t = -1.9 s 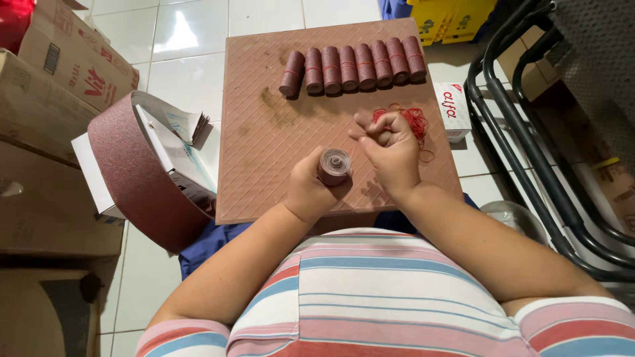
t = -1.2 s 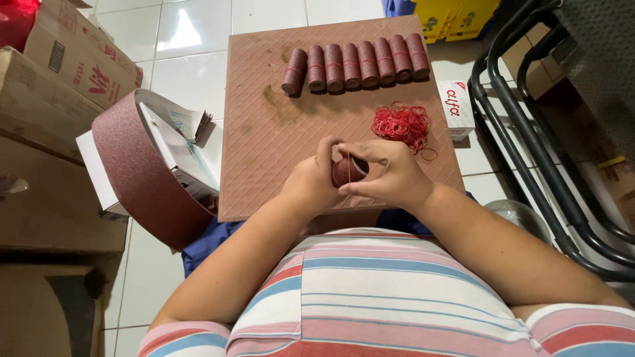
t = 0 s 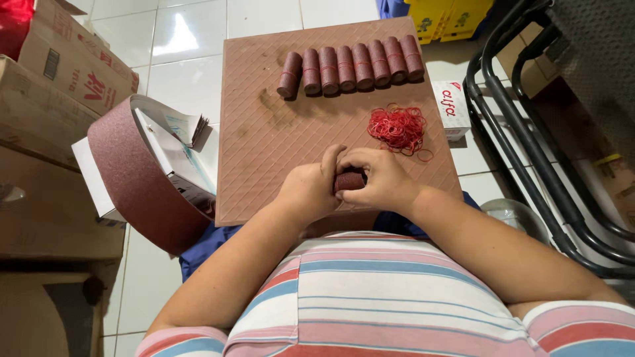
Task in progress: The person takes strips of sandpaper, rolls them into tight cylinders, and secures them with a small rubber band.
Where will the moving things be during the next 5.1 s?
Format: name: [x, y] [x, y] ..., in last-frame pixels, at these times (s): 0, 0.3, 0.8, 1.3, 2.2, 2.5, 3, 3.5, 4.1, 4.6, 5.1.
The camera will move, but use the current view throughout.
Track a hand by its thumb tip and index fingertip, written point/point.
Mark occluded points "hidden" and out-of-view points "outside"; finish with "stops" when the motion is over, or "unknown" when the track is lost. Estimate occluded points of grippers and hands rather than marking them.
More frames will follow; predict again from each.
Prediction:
rolled maroon sandpaper cylinder: [347, 182] [348, 182] [346, 153] [321, 136] [277, 70] [276, 71] [280, 71] stops
small red rubber band: [341, 168] [343, 162] [346, 152] hidden hidden hidden hidden hidden hidden [281, 76] [278, 77]
left hand: [339, 201]/[341, 156] [340, 201]/[345, 154] [338, 174]/[306, 140] [331, 137]/[330, 137] [276, 71]/[275, 65] [300, 92]/[286, 63] [301, 90]/[290, 72] [300, 96]/[292, 77] [286, 95]/[283, 72] [290, 100]/[277, 69] [285, 96]/[276, 70]
right hand: [342, 200]/[336, 180] [340, 201]/[336, 185] [347, 168]/[351, 150] [343, 171]/[339, 142] [372, 140]/[377, 116] [368, 142]/[371, 119] [363, 146]/[365, 123] [364, 148]/[364, 126] [361, 148]/[361, 130] stops

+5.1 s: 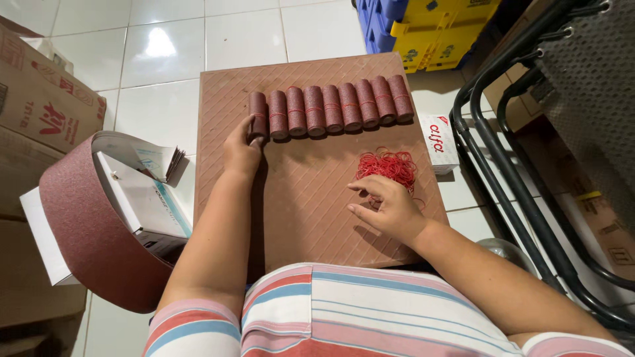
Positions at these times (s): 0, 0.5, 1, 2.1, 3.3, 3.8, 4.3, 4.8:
long maroon sandpaper strip: [86, 226] [86, 226] [86, 226] [86, 226] [98, 235] stops
left hand: [265, 140]/[256, 113] [246, 130]/[252, 108] [265, 146]/[254, 112] [218, 213]/[217, 208] [115, 304]/[100, 297] [119, 301]/[105, 293] [117, 306]/[101, 296] [125, 307]/[107, 297]
right hand: [349, 211]/[349, 192] [349, 212]/[350, 194] [349, 212]/[349, 194] [339, 221]/[336, 218] [152, 264]/[149, 254] [160, 264]/[154, 254] [154, 268]/[151, 258] [159, 273]/[159, 258]

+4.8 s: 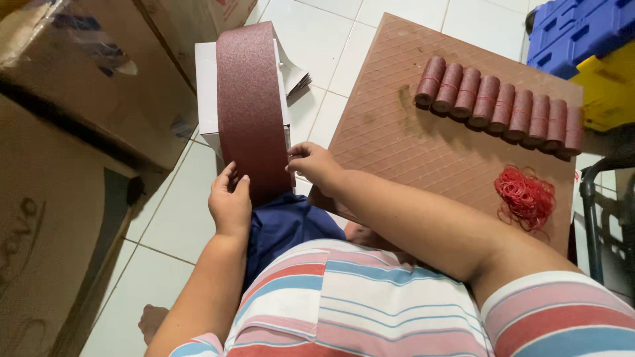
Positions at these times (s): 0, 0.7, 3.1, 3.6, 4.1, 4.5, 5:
long maroon sandpaper strip: [251, 113] [254, 112] [368, 21] [402, 46] [495, 114] [552, 149] [515, 146]
left hand: [247, 184]/[235, 168] [241, 160]/[237, 150] [313, 115]/[279, 78] [343, 127]/[342, 138] [445, 196]/[433, 167] [458, 244]/[447, 213] [448, 236]/[448, 214]
right hand: [287, 171]/[288, 158] [283, 147]/[287, 139] outside/[632, 74] unknown

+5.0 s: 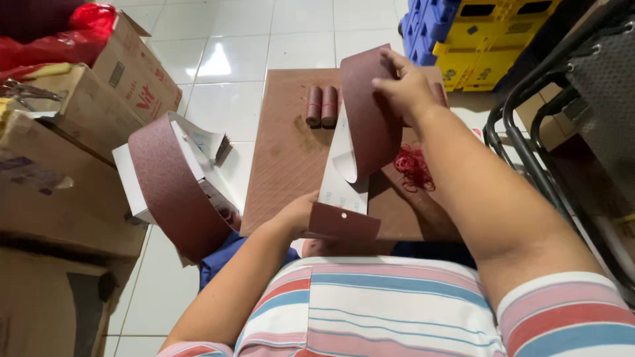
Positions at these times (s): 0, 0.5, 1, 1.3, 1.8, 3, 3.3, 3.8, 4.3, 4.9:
long maroon sandpaper strip: [362, 134] [369, 147] [345, 165] [353, 161] [357, 152] [368, 165] [368, 164] [363, 162] [362, 158] [358, 160]
left hand: [342, 220]/[344, 203] [338, 218]/[335, 223] [364, 204]/[361, 181] [358, 198]/[358, 183] [347, 194]/[349, 184] [360, 219]/[355, 208] [358, 222]/[351, 200] [357, 212]/[353, 199] [351, 209]/[351, 200] [346, 214]/[341, 211]
right hand: [377, 92]/[383, 55] [380, 145]/[399, 100] [356, 174]/[355, 143] [379, 194]/[379, 163] [372, 202]/[374, 187] [383, 185]/[391, 179] [384, 187]/[392, 183] [385, 182]/[391, 177] [383, 193]/[386, 172] [394, 289]/[407, 268]

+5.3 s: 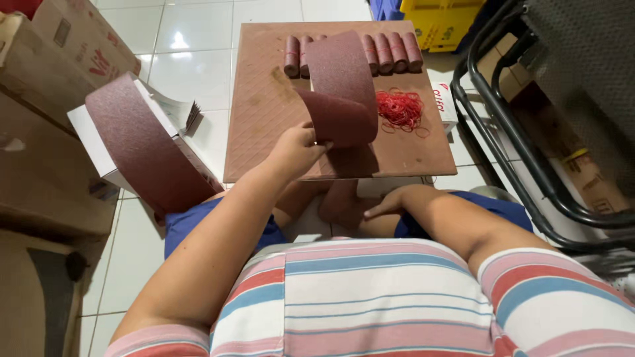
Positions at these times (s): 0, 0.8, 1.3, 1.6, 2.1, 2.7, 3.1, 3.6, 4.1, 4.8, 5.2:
long maroon sandpaper strip: [342, 91] [336, 78] [334, 67] [338, 66] [343, 54] [337, 65] [327, 42] [326, 59] [332, 50] [334, 46] [331, 59]
left hand: [335, 149]/[333, 143] [329, 135]/[329, 132] [323, 121]/[323, 124] [325, 122]/[324, 122] [327, 112]/[337, 103] [323, 151]/[328, 146] [317, 150]/[328, 146] [317, 147]/[327, 141] [329, 136]/[331, 131] [343, 108]/[337, 82] [332, 128]/[325, 127]
right hand: [363, 221]/[383, 203] [339, 201]/[345, 199] [340, 211]/[348, 216] [335, 220]/[348, 227] [354, 180]/[357, 197] [371, 59]/[372, 60] outside [329, 30]/[322, 11] [343, 68]/[334, 73] [348, 117]/[341, 96] [342, 135]/[334, 117]

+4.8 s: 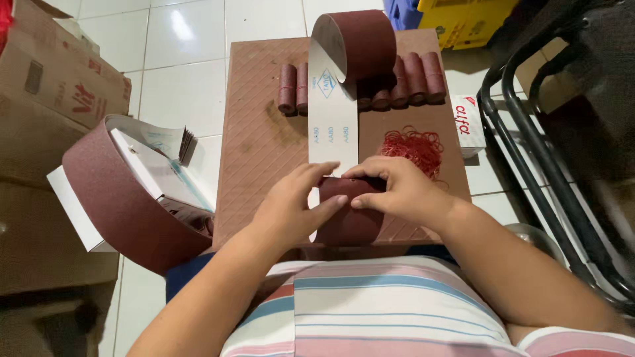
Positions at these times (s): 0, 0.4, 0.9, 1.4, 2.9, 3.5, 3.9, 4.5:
long maroon sandpaper strip: [333, 124] [331, 129] [329, 136] [365, 164] [379, 191] stops
left hand: [345, 207]/[338, 166] [334, 215]/[327, 209] [332, 220]/[330, 214] [329, 224]/[326, 219] [323, 231]/[315, 225] [319, 241]/[314, 231] [319, 242]/[310, 230] [327, 245]/[315, 233]
right hand: [352, 212]/[344, 183] [345, 227]/[337, 201] [349, 222]/[348, 220] [343, 220]/[338, 216] [322, 235]/[330, 230] [328, 236]/[331, 220] [330, 235]/[327, 214] [328, 232]/[327, 226]

